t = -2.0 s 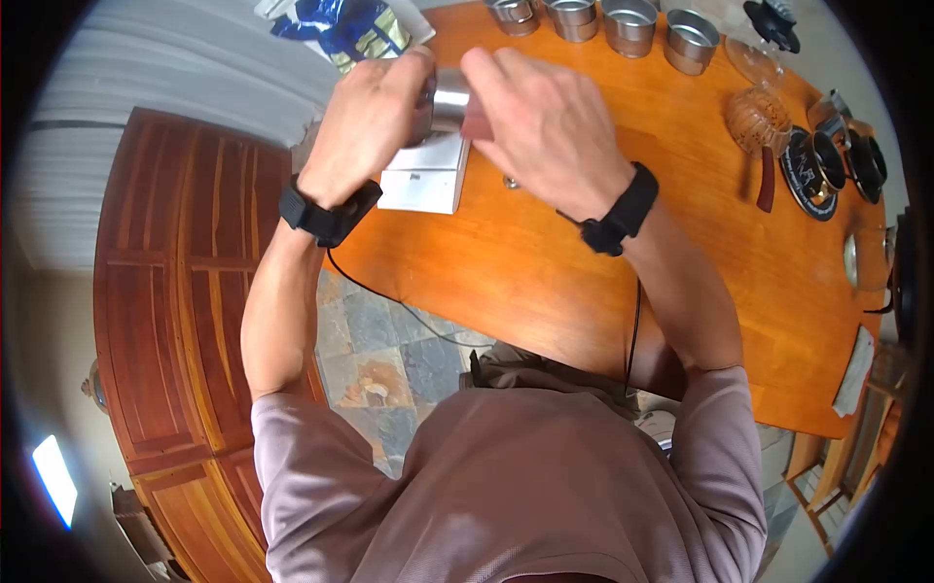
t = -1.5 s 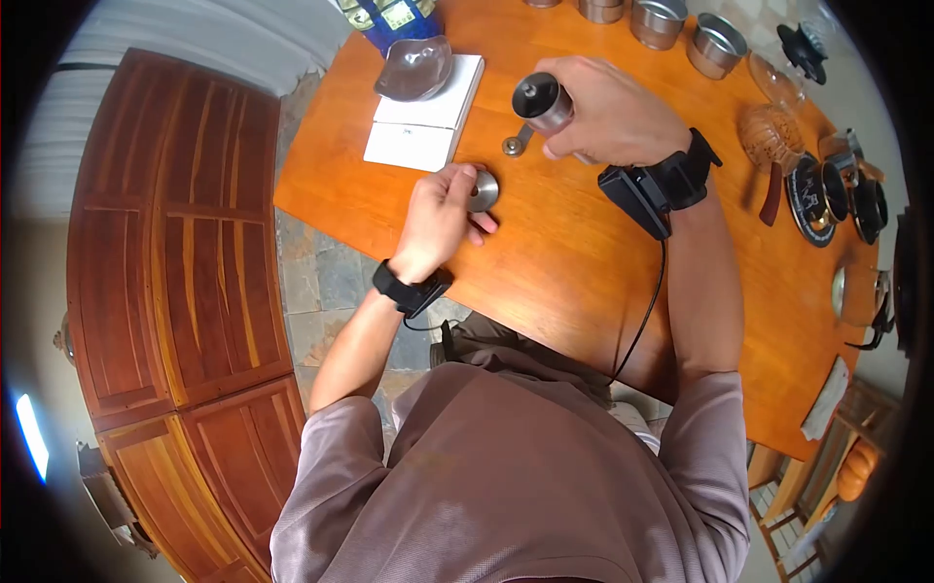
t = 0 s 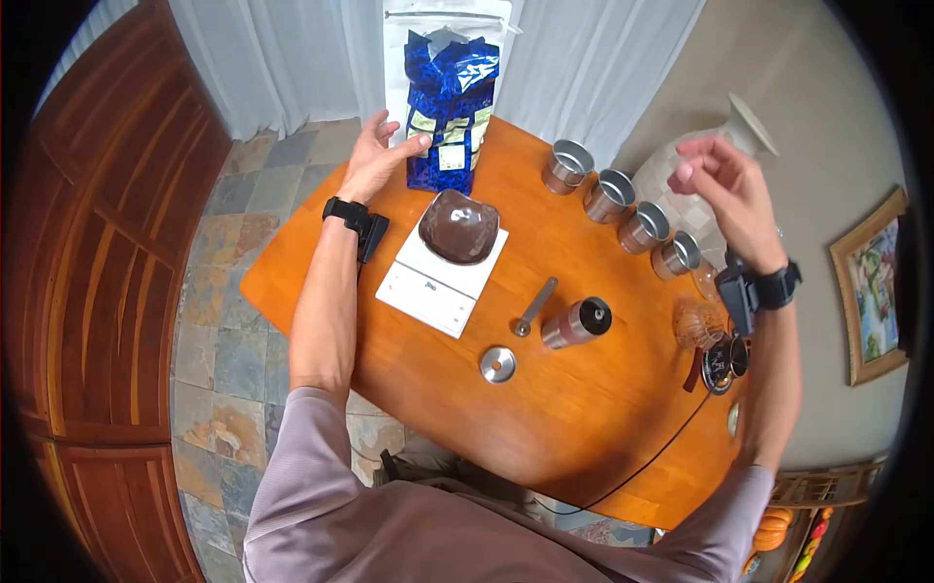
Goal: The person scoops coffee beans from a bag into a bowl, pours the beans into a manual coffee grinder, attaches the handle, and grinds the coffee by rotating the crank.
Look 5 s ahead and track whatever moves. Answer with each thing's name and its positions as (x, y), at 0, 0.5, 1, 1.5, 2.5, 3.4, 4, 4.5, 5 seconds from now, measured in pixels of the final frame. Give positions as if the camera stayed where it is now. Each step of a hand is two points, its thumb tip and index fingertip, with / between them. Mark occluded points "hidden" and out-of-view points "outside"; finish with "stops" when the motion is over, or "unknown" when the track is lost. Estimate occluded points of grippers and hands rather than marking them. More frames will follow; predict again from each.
blue foil coffee bean bag: (447, 111) (450, 112) (463, 112) (464, 119) (463, 127) (474, 124) (472, 127) stops
left hand: (426, 140)/(381, 115) (442, 168)/(432, 133) (454, 175)/(437, 132) (455, 179)/(444, 133) (454, 181)/(444, 139) stops
right hand: (683, 163)/(677, 153) (477, 8)/(487, 13) (482, 74)/(502, 75) (484, 88)/(489, 87) (501, 117)/(503, 98) (527, 76)/(536, 75) (564, 54)/(577, 66) (472, 95)/(481, 91) unknown

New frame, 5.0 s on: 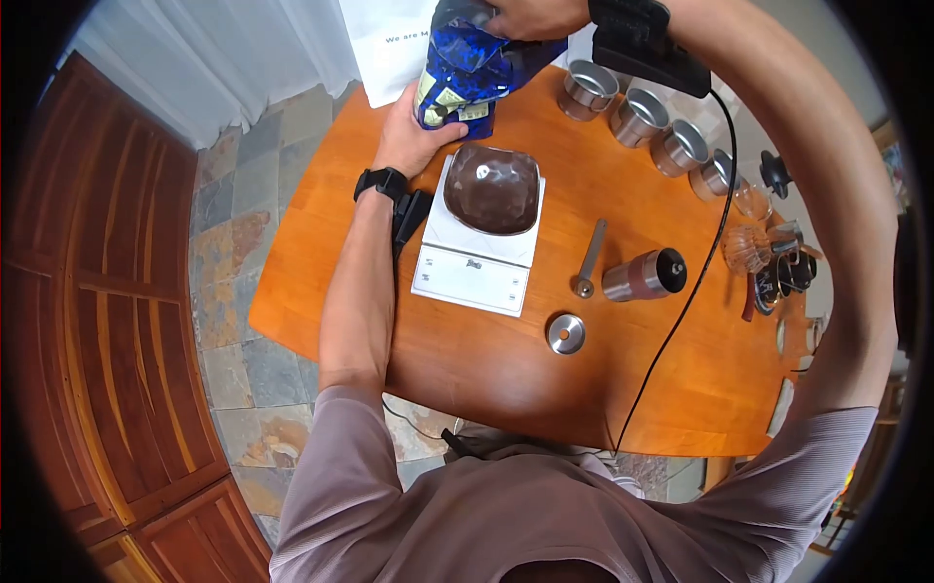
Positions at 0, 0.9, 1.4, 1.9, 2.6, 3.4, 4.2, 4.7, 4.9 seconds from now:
blue foil coffee bean bag: (471, 70) (464, 75) (474, 74) (479, 63) (481, 63) (461, 85) (459, 102) (458, 108) (458, 112)
black long-handled coffee scoop: hidden hidden hidden (564, 13) (601, 17) (594, 146) (573, 163) stops

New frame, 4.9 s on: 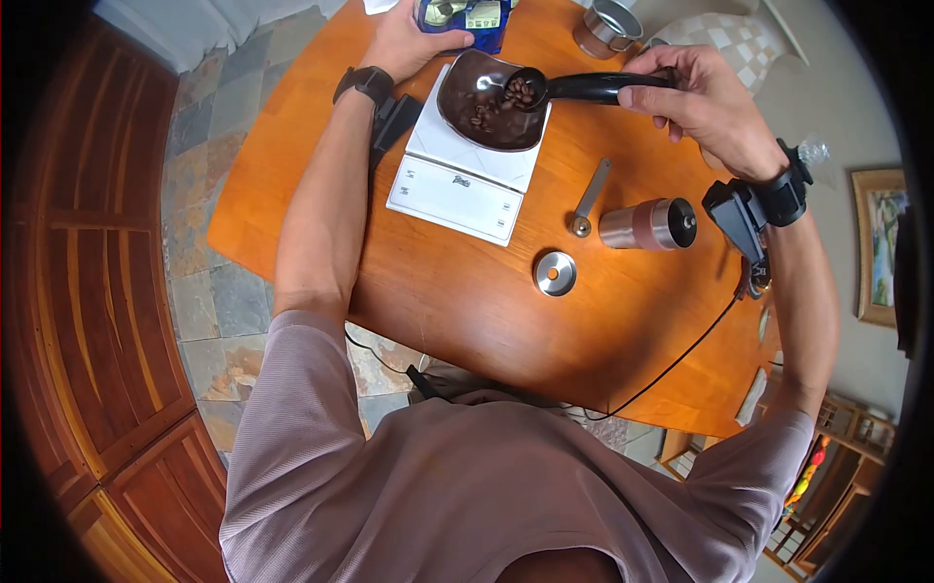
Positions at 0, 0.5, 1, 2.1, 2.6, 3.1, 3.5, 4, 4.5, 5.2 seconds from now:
blue foil coffee bean bag: (466, 19) (464, 24) (463, 25) outside outside (514, 4) stops
black long-handled coffee scoop: (590, 89) (589, 91) (586, 87) outside hidden hidden hidden hidden hidden hidden
left hand: (466, 36)/outside (472, 36)/outside (473, 35)/outside (473, 40)/outside (473, 35)/outside (408, 12)/outside (358, 76)/(343, 57) (441, 218)/(434, 218) (566, 293)/(543, 239) (567, 278)/(532, 237)
right hand: (624, 95)/(623, 83) (623, 97)/(622, 90) (624, 98)/(622, 88) outside outside (679, 248)/(670, 230) (625, 267)/(673, 205) (645, 245)/(680, 197) (645, 252)/(683, 202) (645, 255)/(682, 205)

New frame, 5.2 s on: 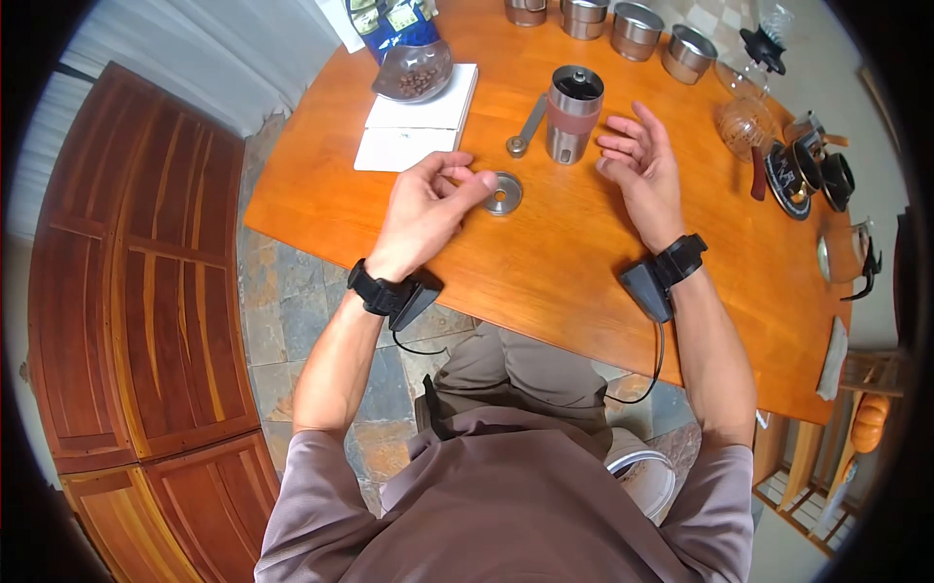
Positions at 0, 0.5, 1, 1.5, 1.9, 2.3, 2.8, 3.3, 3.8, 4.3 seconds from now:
translucent brown dosing bowl: (413, 71) (413, 71) (425, 69) (492, 51) (517, 48) (526, 40) (443, 59) (419, 78) stops
left hand: (493, 184)/(466, 164) (371, 89)/(372, 103) (397, 76)/(408, 93) (444, 59)/(449, 78) (476, 51)/(477, 71) (482, 42)/(466, 71) (408, 67)/(416, 83) (396, 89)/(408, 103) (397, 167)/(368, 146) (405, 179)/(368, 142)
right hand: (602, 162)/(630, 104) (598, 167)/(622, 105) (596, 153)/(622, 93) (550, 104)/(567, 50) (563, 103)/(565, 83) (565, 100)/(568, 94) (561, 101)/(569, 75) (562, 101)/(571, 70) (557, 99)/(560, 70) (557, 96)/(560, 63)

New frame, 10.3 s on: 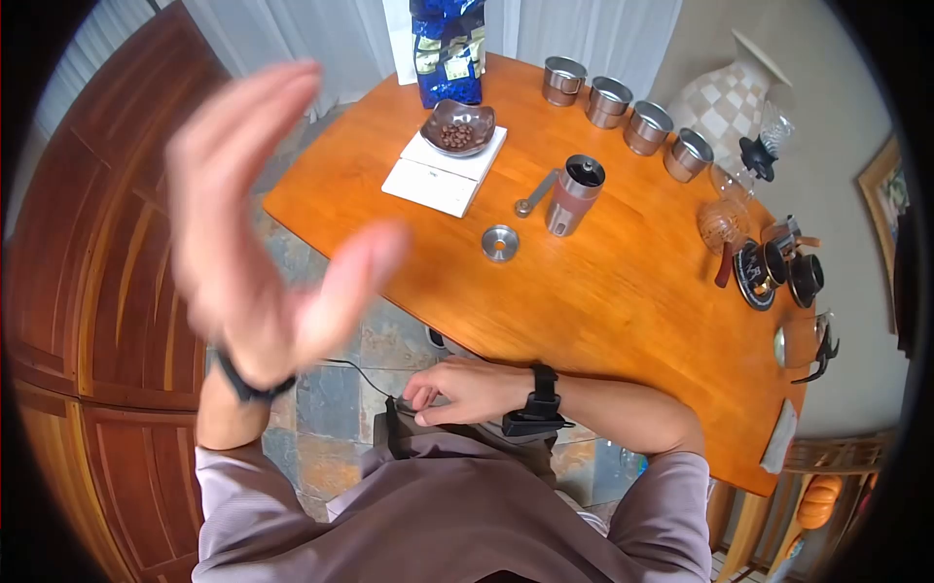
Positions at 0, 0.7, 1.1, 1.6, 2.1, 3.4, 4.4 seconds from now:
translucent brown dosing bowl: (457, 128) (456, 129) (498, 118) (547, 119) (557, 120) (587, 126) (464, 117)
left hand: (366, 163)/(336, 81) (435, 130)/(437, 152) (465, 121)/(471, 139) (517, 115)/(508, 133) (527, 110)/(512, 124) (563, 121)/(564, 86) (429, 116)/(437, 135)
right hand: (421, 419)/(413, 401) (570, 190)/(613, 121) (549, 194)/(584, 141) (559, 172)/(565, 168) (562, 175)/(567, 169) (564, 179)/(569, 177) (565, 179)/(576, 167)

